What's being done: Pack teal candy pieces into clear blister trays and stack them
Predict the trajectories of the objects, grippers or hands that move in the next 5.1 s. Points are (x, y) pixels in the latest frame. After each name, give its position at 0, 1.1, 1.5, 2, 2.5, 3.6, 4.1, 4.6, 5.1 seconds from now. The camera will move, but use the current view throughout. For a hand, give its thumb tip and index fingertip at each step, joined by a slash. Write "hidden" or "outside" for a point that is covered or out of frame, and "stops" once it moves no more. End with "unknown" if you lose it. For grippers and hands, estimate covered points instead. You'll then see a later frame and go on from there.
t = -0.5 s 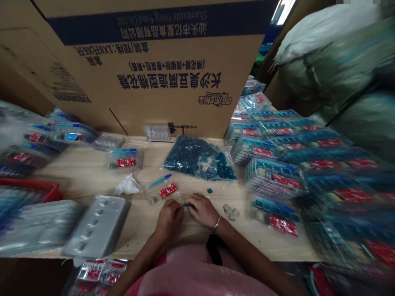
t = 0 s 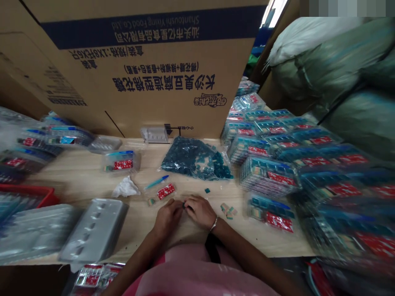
clear blister tray for teal pieces: hidden (193, 209) (193, 208) (193, 206) (193, 213) (188, 213) (198, 205) (204, 201) (170, 208)
clear tray with blue pen and red packet: (160, 190) (160, 190) (160, 190) (160, 190) (164, 188) (163, 192) (163, 192) (170, 204) (171, 217)
small teal square piece: hidden (190, 230) (181, 215) (180, 211) (180, 208) (171, 210) (181, 208) (201, 216) (159, 199)
left hand: (179, 210)/(184, 206) (190, 231)/(187, 223) (178, 219)/(178, 213) (175, 215)/(178, 220) (169, 208)/(171, 203) (169, 235)/(173, 234) (192, 230)/(190, 232) (175, 225)/(174, 209) (158, 213)/(153, 202)
right hand: (187, 208)/(184, 210) (192, 233)/(190, 229) (184, 217)/(182, 216) (175, 207)/(174, 211) (206, 226)/(208, 232) (208, 228)/(202, 228) (201, 220)/(199, 199) (212, 196)/(207, 190) (171, 236)/(167, 208)

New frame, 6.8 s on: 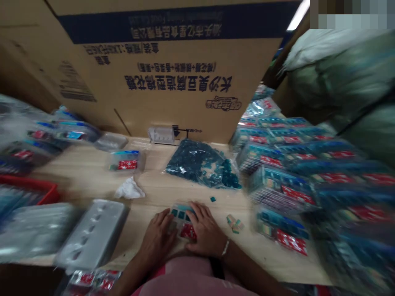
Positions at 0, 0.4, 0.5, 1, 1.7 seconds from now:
clear blister tray for teal pieces: (183, 219) (196, 222) (232, 230) (273, 227) (282, 230)
clear tray with blue pen and red packet: (185, 228) (198, 231) (235, 240) (273, 235) (279, 238)
small teal square piece: (175, 212) (188, 216) (223, 221) hidden hidden
left hand: (172, 229)/(174, 219) (184, 221)/(184, 206) (217, 222)/(217, 207) (194, 216)/(197, 207) (196, 222)/(201, 215)
right hand: (185, 249)/(184, 212) (203, 254)/(200, 214) (240, 262)/(235, 217) (267, 246)/(271, 218) (220, 215)/(216, 202)

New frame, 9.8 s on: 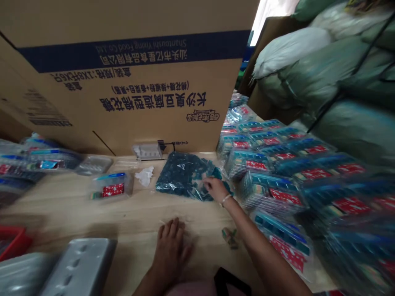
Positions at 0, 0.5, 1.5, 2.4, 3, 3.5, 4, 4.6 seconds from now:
handful of teal square pieces: hidden hidden (221, 191) (203, 231) (208, 230) (203, 240) (203, 235) (203, 235)
left hand: (184, 242)/(184, 226) (180, 185)/(172, 171) (182, 242)/(176, 218) (194, 222)/(199, 212) (198, 225)/(202, 220) (196, 242)/(195, 235) (183, 252)/(179, 244) (169, 232)/(175, 231)
right hand: (206, 184)/(200, 183) (184, 183)/(186, 167) (214, 192)/(211, 191) (204, 220)/(199, 218) (208, 222)/(202, 218) (195, 238)/(195, 233) (183, 250)/(186, 246) (187, 226)/(184, 231)

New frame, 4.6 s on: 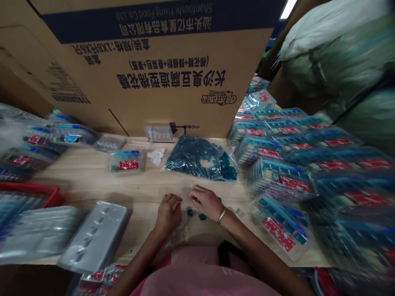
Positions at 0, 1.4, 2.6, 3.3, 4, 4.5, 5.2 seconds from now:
clear blister tray for teal pieces: (185, 197) (193, 200) stops
handful of teal square pieces: (218, 201) (218, 201) (210, 199) stops
small teal square piece: hidden hidden hidden (196, 209) (196, 215) (195, 214) (188, 225)
left hand: (177, 203)/(183, 203) (184, 205)/(186, 205) (183, 199)/(188, 198) (197, 211)/(194, 206) (198, 216)/(195, 211) (196, 213)/(192, 210) (186, 221)/(183, 219)
right hand: (194, 200)/(191, 203) (203, 219)/(199, 220) (224, 200)/(217, 199) (199, 209)/(199, 205) (197, 214)/(198, 212) (197, 214)/(197, 211) (186, 226)/(190, 222)

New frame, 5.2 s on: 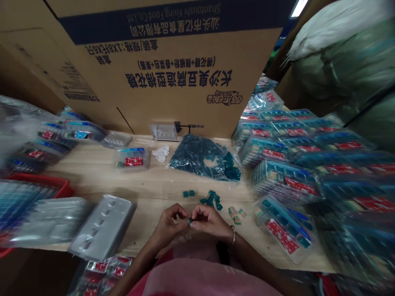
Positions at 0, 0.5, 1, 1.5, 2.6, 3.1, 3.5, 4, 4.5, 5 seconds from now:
clear blister tray for teal pieces: (184, 197) (176, 200) (188, 196) (188, 198) (185, 200) (185, 196) stops
small teal square piece: hidden hidden hidden hidden hidden (208, 210) (203, 216) (185, 215) (188, 213) (187, 219)
left hand: (189, 217)/(185, 215) (174, 204)/(174, 203) (180, 195)/(183, 197) (187, 205)/(190, 199) (170, 201)/(173, 196) (181, 204)/(183, 201) (206, 222)/(202, 220) (185, 220)/(184, 220) (188, 217)/(185, 211) (190, 221)/(188, 217)
right hand: (188, 222)/(192, 218) (178, 198)/(177, 199) (215, 192)/(211, 192) (215, 214)/(212, 211) (198, 192)/(197, 193) (209, 213)/(208, 211) (205, 218)/(205, 214) (186, 221)/(191, 220) (189, 218)/(193, 214) (189, 222)/(192, 220)

